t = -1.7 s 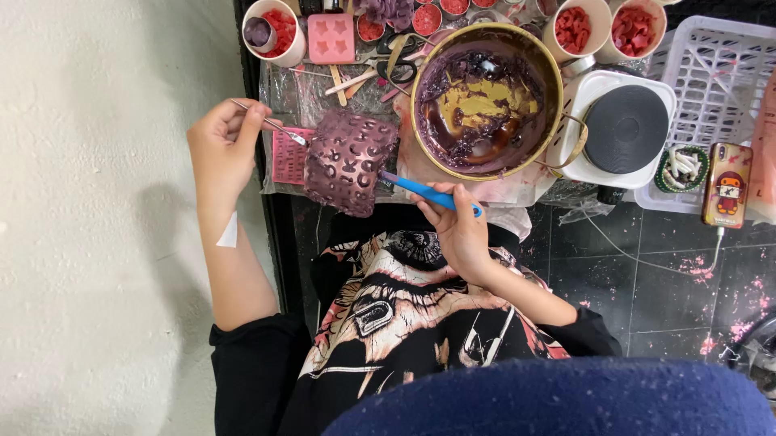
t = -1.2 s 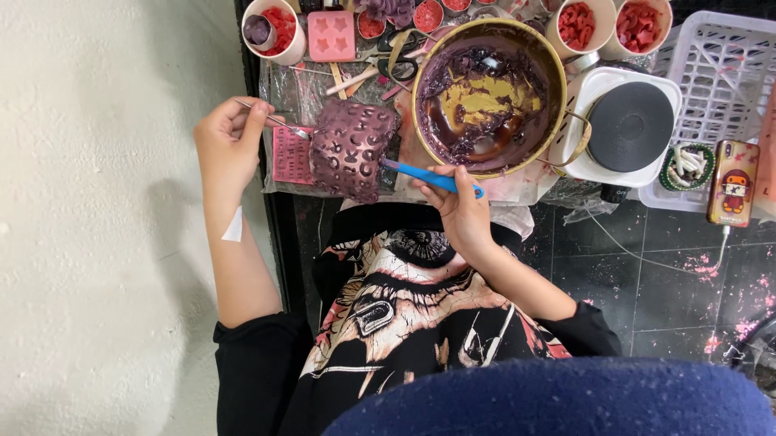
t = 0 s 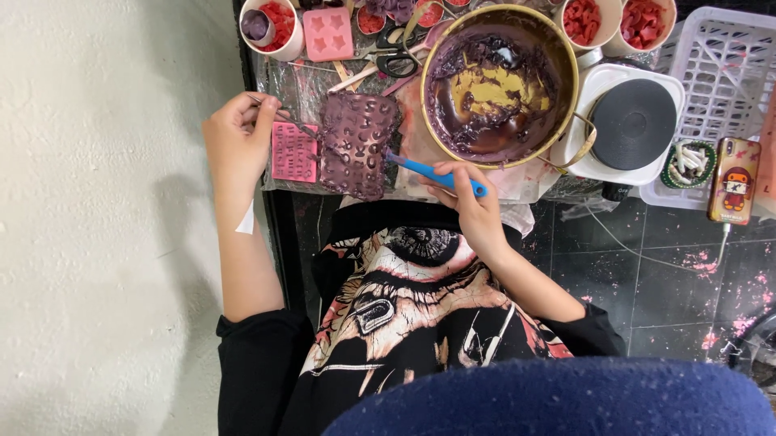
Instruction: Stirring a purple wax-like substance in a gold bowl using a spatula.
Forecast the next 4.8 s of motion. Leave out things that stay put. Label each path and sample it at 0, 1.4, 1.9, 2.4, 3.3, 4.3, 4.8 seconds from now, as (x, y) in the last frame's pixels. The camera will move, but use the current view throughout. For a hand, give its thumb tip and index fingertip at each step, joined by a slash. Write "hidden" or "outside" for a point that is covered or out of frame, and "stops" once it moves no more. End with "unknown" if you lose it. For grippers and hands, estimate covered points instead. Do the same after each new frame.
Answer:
blue silicone spatula: (430, 172) (467, 164) (400, 178) (398, 201) (402, 169) (383, 163) (425, 175)
thin metal spatula tool: (281, 117) (272, 119) (270, 144) (274, 144) stops
left hand: (271, 100)/(275, 105) (252, 101)/(260, 106) (246, 138)/(254, 138) (255, 137)/(261, 138) (269, 138)/(271, 137) stops
right hand: (461, 169)/(440, 173) (509, 167)/(485, 166) (413, 224)/(411, 213) (414, 251)/(418, 233) (421, 214)/(419, 195) (411, 162)/(414, 170) (456, 170)/(456, 178)

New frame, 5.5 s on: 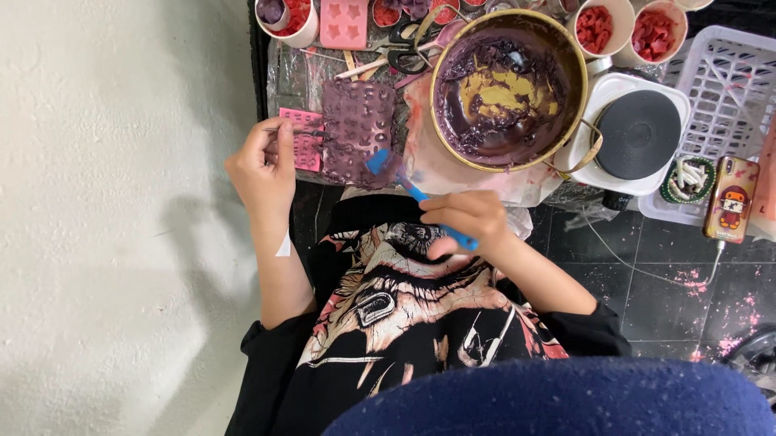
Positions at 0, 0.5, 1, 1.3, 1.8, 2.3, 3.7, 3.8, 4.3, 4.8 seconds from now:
blue silicone spatula: (418, 196) (401, 151) (413, 154) (400, 149) (408, 130) (414, 148) (416, 170) (403, 150) (423, 195) (397, 184)
left hand: (285, 123)/(288, 123) (288, 123)/(289, 123) (290, 126)/(290, 125) (290, 126)/(291, 125) (294, 126)/(293, 126) (293, 126)/(292, 126) (289, 127)/(289, 127) (284, 126)/(285, 127) (273, 127)/(277, 127) (266, 124)/(271, 124)
right hand: (426, 256)/(429, 218) (391, 205)/(405, 178) (428, 197)/(423, 169) (395, 196)/(408, 174) (417, 162)/(418, 149) (428, 177)/(431, 173) (424, 216)/(431, 192) (408, 200)/(415, 177) (431, 246)/(443, 223) (411, 216)/(420, 211)

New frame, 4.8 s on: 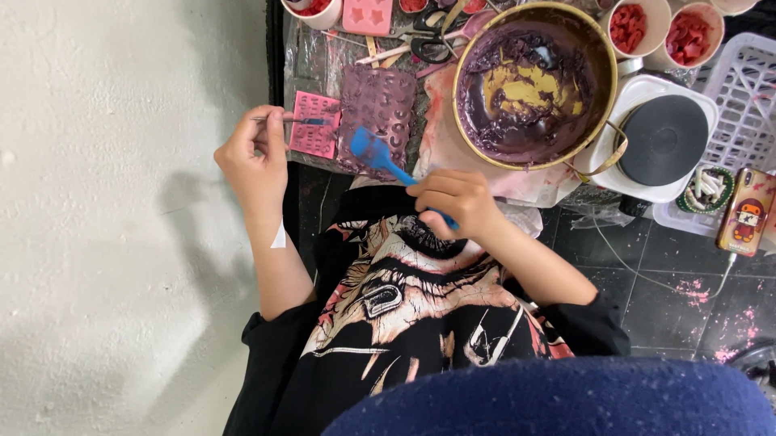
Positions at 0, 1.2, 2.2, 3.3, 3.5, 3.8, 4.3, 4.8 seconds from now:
blue silicone spatula: (404, 178) (439, 162) (422, 174) (413, 146) (388, 143) (413, 184) (560, 135) (537, 145)
thin metal spatula tool: (289, 120) (291, 121) (292, 122) (282, 119) (277, 121) (276, 121) (299, 113) (352, 116)
left hand: (275, 111)/(280, 111) (281, 112)/(284, 113) (283, 112)/(287, 114) (266, 109)/(271, 112) (259, 110)/(265, 113) (260, 107)/(266, 111) (293, 104)/(301, 106) (323, 95)/(337, 100)
right hand: (417, 212)/(426, 207) (466, 197)/(453, 185) (434, 219)/(440, 205) (416, 200)/(421, 171) (388, 202)/(399, 176) (419, 234)/(428, 213) (593, 193)/(564, 175) (505, 205)/(521, 181)

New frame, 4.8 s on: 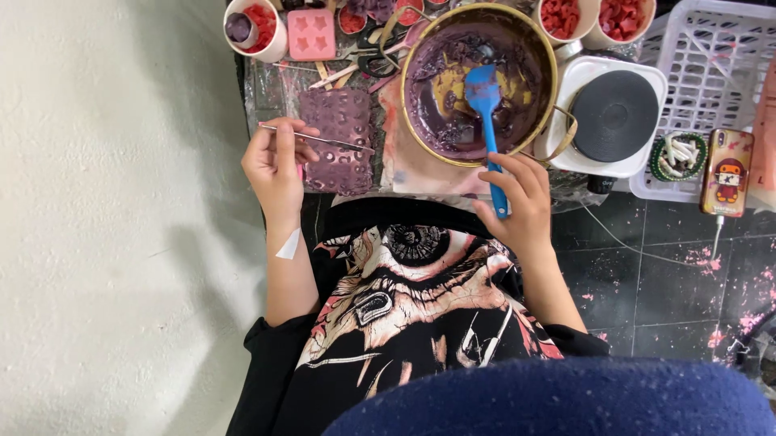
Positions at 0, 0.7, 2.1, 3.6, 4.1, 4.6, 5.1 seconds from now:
thin metal spatula tool: (315, 138) hidden (389, 175) (479, 173) (497, 167) (489, 159) (497, 159)
left hand: (285, 124)/(299, 126) (432, 171)/(435, 156) (358, 153)/(358, 132) (452, 134)/(453, 113) (346, 112)/(337, 111) (287, 143)/(283, 124) (293, 120)/(286, 115)
right hand: (477, 200)/(485, 175) (425, 169)/(427, 150) (380, 172)/(390, 171) (472, 166)/(481, 168) (487, 160)/(496, 159) (489, 160)/(494, 154) (497, 160)/(502, 156)

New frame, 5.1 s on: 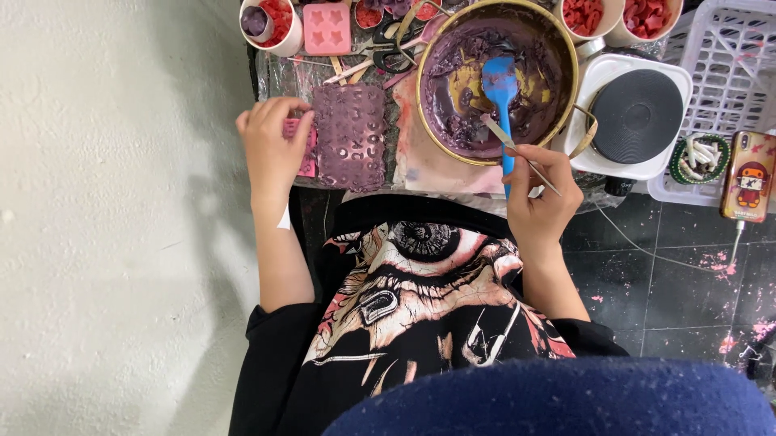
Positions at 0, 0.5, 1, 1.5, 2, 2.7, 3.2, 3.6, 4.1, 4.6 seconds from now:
thin metal spatula tool: (521, 155) (529, 156) (524, 155) (518, 155) (520, 156) (526, 159) (532, 166) (534, 166) (531, 162) (536, 169)
left hand: (313, 115)/(306, 110) (461, 120)/(470, 95) (296, 142)/(295, 133) (313, 155)/(305, 150) (348, 114)/(342, 109) (451, 111)/(431, 113) (451, 105)/(460, 94) (457, 108)/(456, 105) (468, 129)/(451, 121) (494, 138)/(501, 130)
right hand: (521, 156)/(526, 151) (528, 156)/(533, 151) (524, 155)/(529, 151) (519, 156)/(523, 151) (520, 157)/(525, 152) (525, 160)/(530, 154) (532, 167)/(537, 159) (533, 167)/(538, 158) (533, 163)/(535, 157) (529, 160)/(530, 159)

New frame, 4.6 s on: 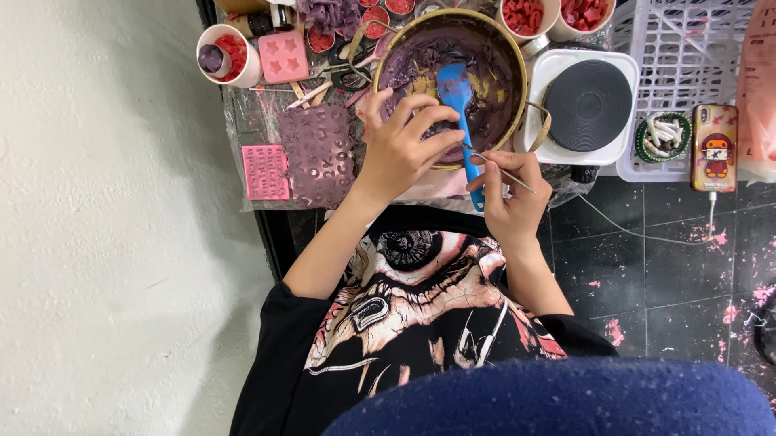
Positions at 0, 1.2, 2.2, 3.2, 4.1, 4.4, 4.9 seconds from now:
thin metal spatula tool: (498, 168) (503, 156) (490, 166) (259, 140) (264, 150) stops
gold bowl with handles: (450, 88) (450, 88) (450, 88) (450, 88) (435, 105) (428, 102) (585, 98)
left hand: (455, 144)/(460, 135) (425, 108)/(422, 108) (438, 157)/(443, 149) (265, 168)/(261, 163) (350, 67)/(346, 68) (332, 70)/(340, 68) (450, 69)/(461, 56)
right hand: (491, 161)/(492, 159) (512, 160)/(514, 159) (493, 167)/(499, 162) (529, 186)/(530, 182) (557, 179)/(584, 179) (559, 178)/(584, 181) (572, 190)/(557, 193)

